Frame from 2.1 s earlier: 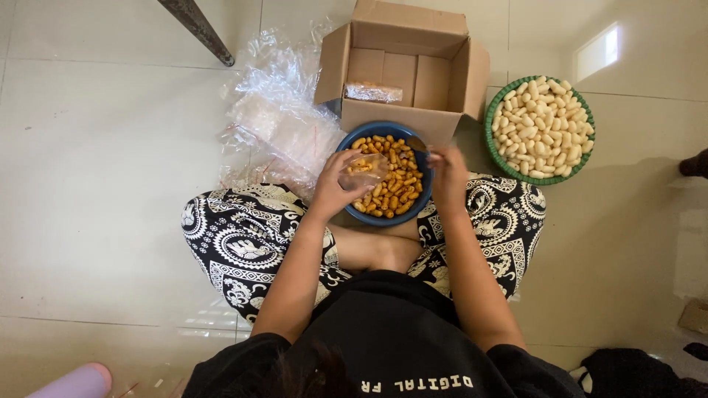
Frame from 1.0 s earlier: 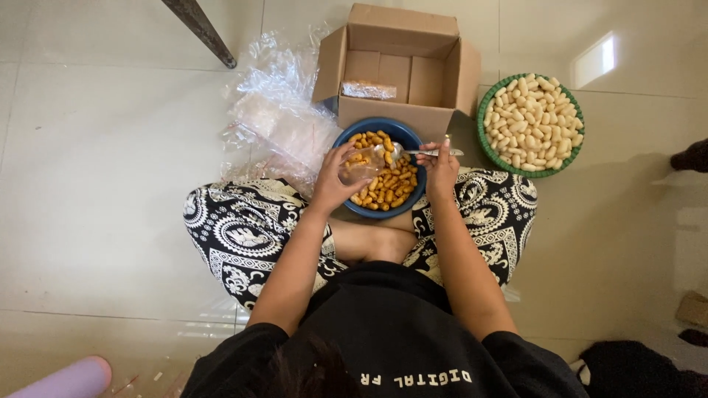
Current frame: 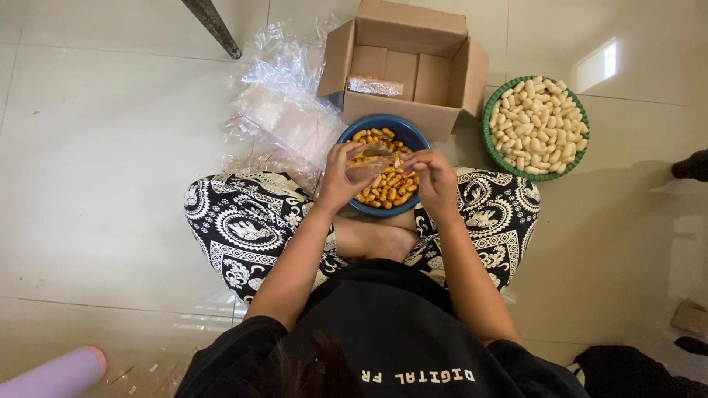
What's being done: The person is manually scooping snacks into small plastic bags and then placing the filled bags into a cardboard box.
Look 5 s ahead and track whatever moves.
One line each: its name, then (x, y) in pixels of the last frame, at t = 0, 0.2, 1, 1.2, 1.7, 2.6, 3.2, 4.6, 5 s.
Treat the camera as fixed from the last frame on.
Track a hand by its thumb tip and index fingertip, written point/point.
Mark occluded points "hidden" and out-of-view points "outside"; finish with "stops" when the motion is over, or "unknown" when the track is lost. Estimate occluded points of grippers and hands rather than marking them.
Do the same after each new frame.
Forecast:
small clear plastic snack bag: (367, 165) (369, 162) (369, 165) (368, 163) (361, 152) (346, 152) (359, 152) (372, 163) (377, 163)
metal spoon: (396, 155) (387, 163) (384, 170) (389, 167) (442, 145) (421, 156) (423, 156) (390, 160) (404, 158)
left hand: (377, 175)/(362, 144) (380, 178)/(361, 150) (385, 172)/(355, 157) (386, 169)/(354, 156) (374, 164)/(337, 143) (360, 154)/(334, 137) (371, 163)/(349, 142) (383, 179)/(365, 148) (381, 177)/(365, 147)
right hand: (416, 160)/(406, 167) (382, 176)/(376, 178) (397, 163)/(389, 172) (404, 161)/(393, 170) (480, 153)/(461, 155) (433, 145)/(419, 154) (447, 145)/(427, 151) (390, 158)/(383, 160) (415, 154)/(402, 160)

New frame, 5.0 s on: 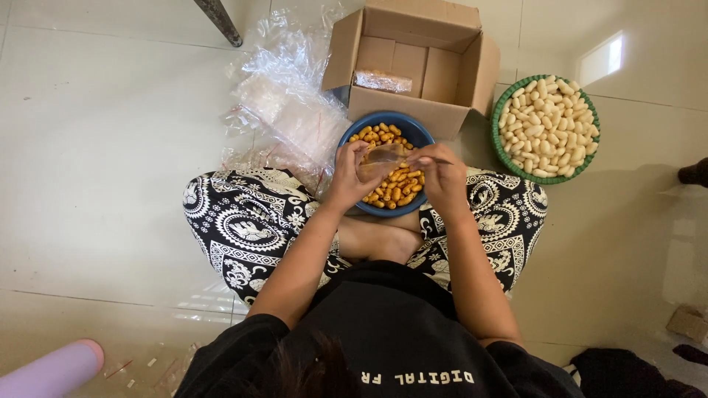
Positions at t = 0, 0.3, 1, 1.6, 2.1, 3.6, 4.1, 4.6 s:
metal spoon: (409, 158) (402, 153) (413, 152) (416, 158) (407, 163) (398, 155) (388, 164) (441, 145)
left hand: (383, 175)/(368, 145) (378, 169)/(364, 143) (360, 149)/(342, 128) (362, 155)/(357, 137) (353, 142)/(362, 146) (348, 152)/(347, 124) (396, 190)/(371, 135) (392, 176)/(366, 132)
right hand: (421, 154)/(407, 159) (408, 144)/(397, 141) (432, 148)/(419, 157) (423, 153)/(413, 163) (410, 161)/(401, 173) (404, 156)/(395, 155) (389, 163)/(387, 163) (457, 146)/(449, 145)

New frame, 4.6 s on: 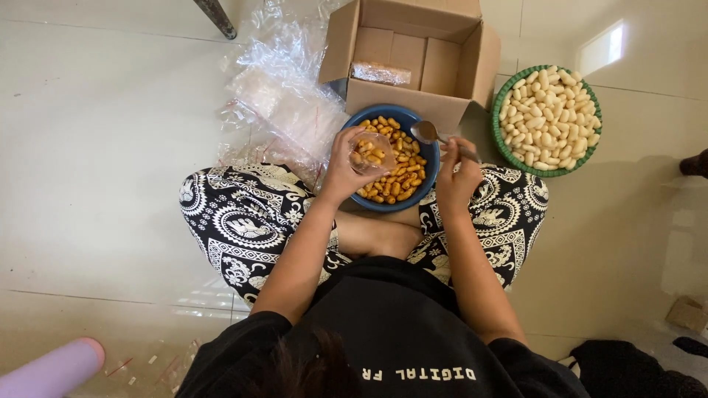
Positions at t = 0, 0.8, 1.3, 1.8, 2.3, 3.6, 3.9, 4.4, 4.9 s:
metal spoon: (440, 140) (424, 147) (417, 150) (451, 148) (425, 141) (377, 182) (444, 142) (417, 138) (420, 143)
right hand: (456, 141)/(448, 140) (432, 139)/(416, 145) (427, 141)/(411, 149) (478, 138)/(455, 144) (442, 132)/(423, 140) (379, 190)/(385, 192) (469, 144)/(449, 146) (424, 134)/(415, 138) (427, 136)/(414, 143)

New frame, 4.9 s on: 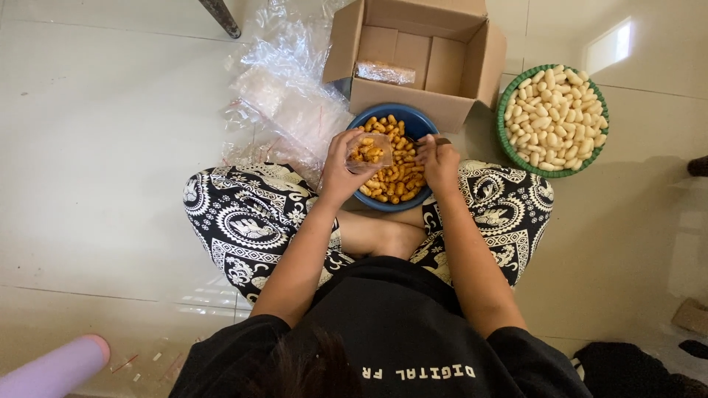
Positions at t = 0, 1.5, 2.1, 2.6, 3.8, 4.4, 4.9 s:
metal spoon: (425, 143) (391, 150) (402, 151) (446, 146) (439, 150) (403, 153) (436, 141)
left hand: (384, 164)/(362, 131) (385, 165)/(362, 132) (388, 164)/(364, 131) (348, 138)/(351, 133) (380, 175)/(361, 130) (386, 177)/(374, 140) (354, 133)/(358, 131)
right hand: (431, 135)/(419, 143) (401, 147)/(395, 164) (411, 148)/(400, 151) (466, 143)/(450, 145) (468, 141)/(442, 145) (410, 147)/(403, 161) (454, 144)/(446, 147)

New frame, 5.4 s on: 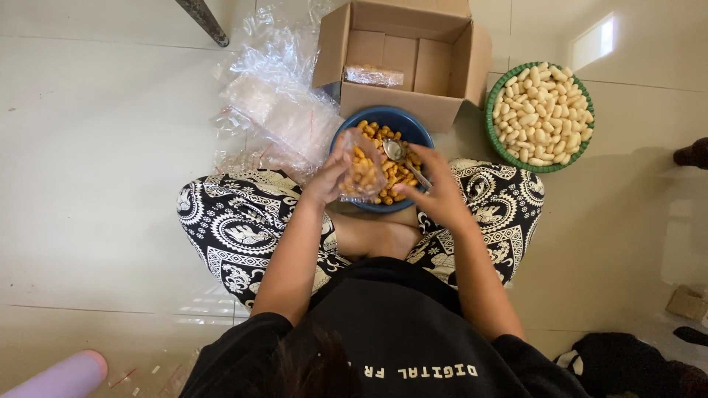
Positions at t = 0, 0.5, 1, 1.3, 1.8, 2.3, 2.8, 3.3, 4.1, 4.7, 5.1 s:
small clear plastic snack bag: (361, 167) (373, 180) (408, 158) (420, 151) (376, 178) (379, 182) (381, 163) (406, 152) (395, 157) stops
metal spoon: (408, 165) (398, 151) stops
left hand: (350, 148)/(351, 125) (376, 211)/(371, 138) (384, 179)/(381, 178) (390, 193)/(382, 143) (378, 167)/(378, 155) (380, 168)/(378, 160) (383, 167)/(375, 139) (376, 163)/(380, 158) (380, 184)/(374, 130) (379, 177)/(376, 151) (397, 186)/(386, 169)
right hand: (393, 190)/(410, 146) (385, 178)/(390, 178) (441, 151)/(445, 162) (448, 146)/(456, 156) (377, 171)/(381, 155) (381, 164)/(391, 146) (394, 156)/(394, 153) (434, 137)/(432, 143) (408, 155)/(414, 138) (420, 147)/(417, 145) (412, 146)/(413, 149)

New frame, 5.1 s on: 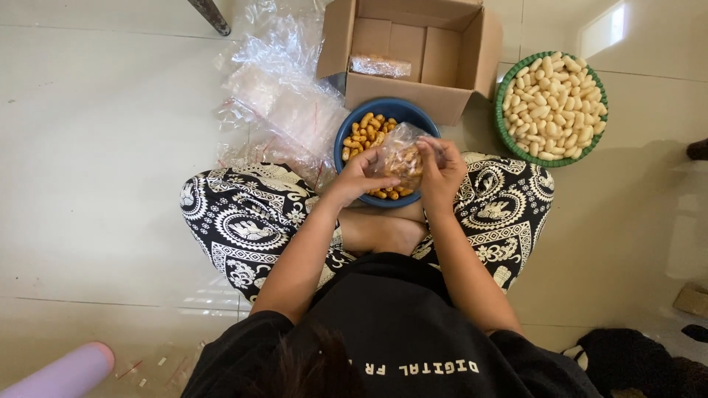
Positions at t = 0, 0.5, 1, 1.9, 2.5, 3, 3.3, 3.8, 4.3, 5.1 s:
small clear plastic snack bag: (402, 157) (400, 159) (399, 157) (393, 160) (390, 165) stops
left hand: (401, 183)/(390, 166) (395, 181)/(378, 183) (395, 176)/(385, 170) (396, 178)/(385, 170) (389, 173)/(381, 149) (391, 177)/(378, 158) (386, 171)/(381, 154) (385, 165)/(381, 156) (386, 169)/(374, 151) (384, 169)/(382, 157)
right hand: (417, 142)/(418, 146) (414, 148)/(415, 148) (420, 144)/(418, 146) (406, 151)/(408, 152) (401, 153)/(403, 154) (400, 156)/(403, 155) (405, 152)/(404, 153) (398, 157)/(401, 154) (386, 165)/(388, 161) (394, 163)/(396, 161)

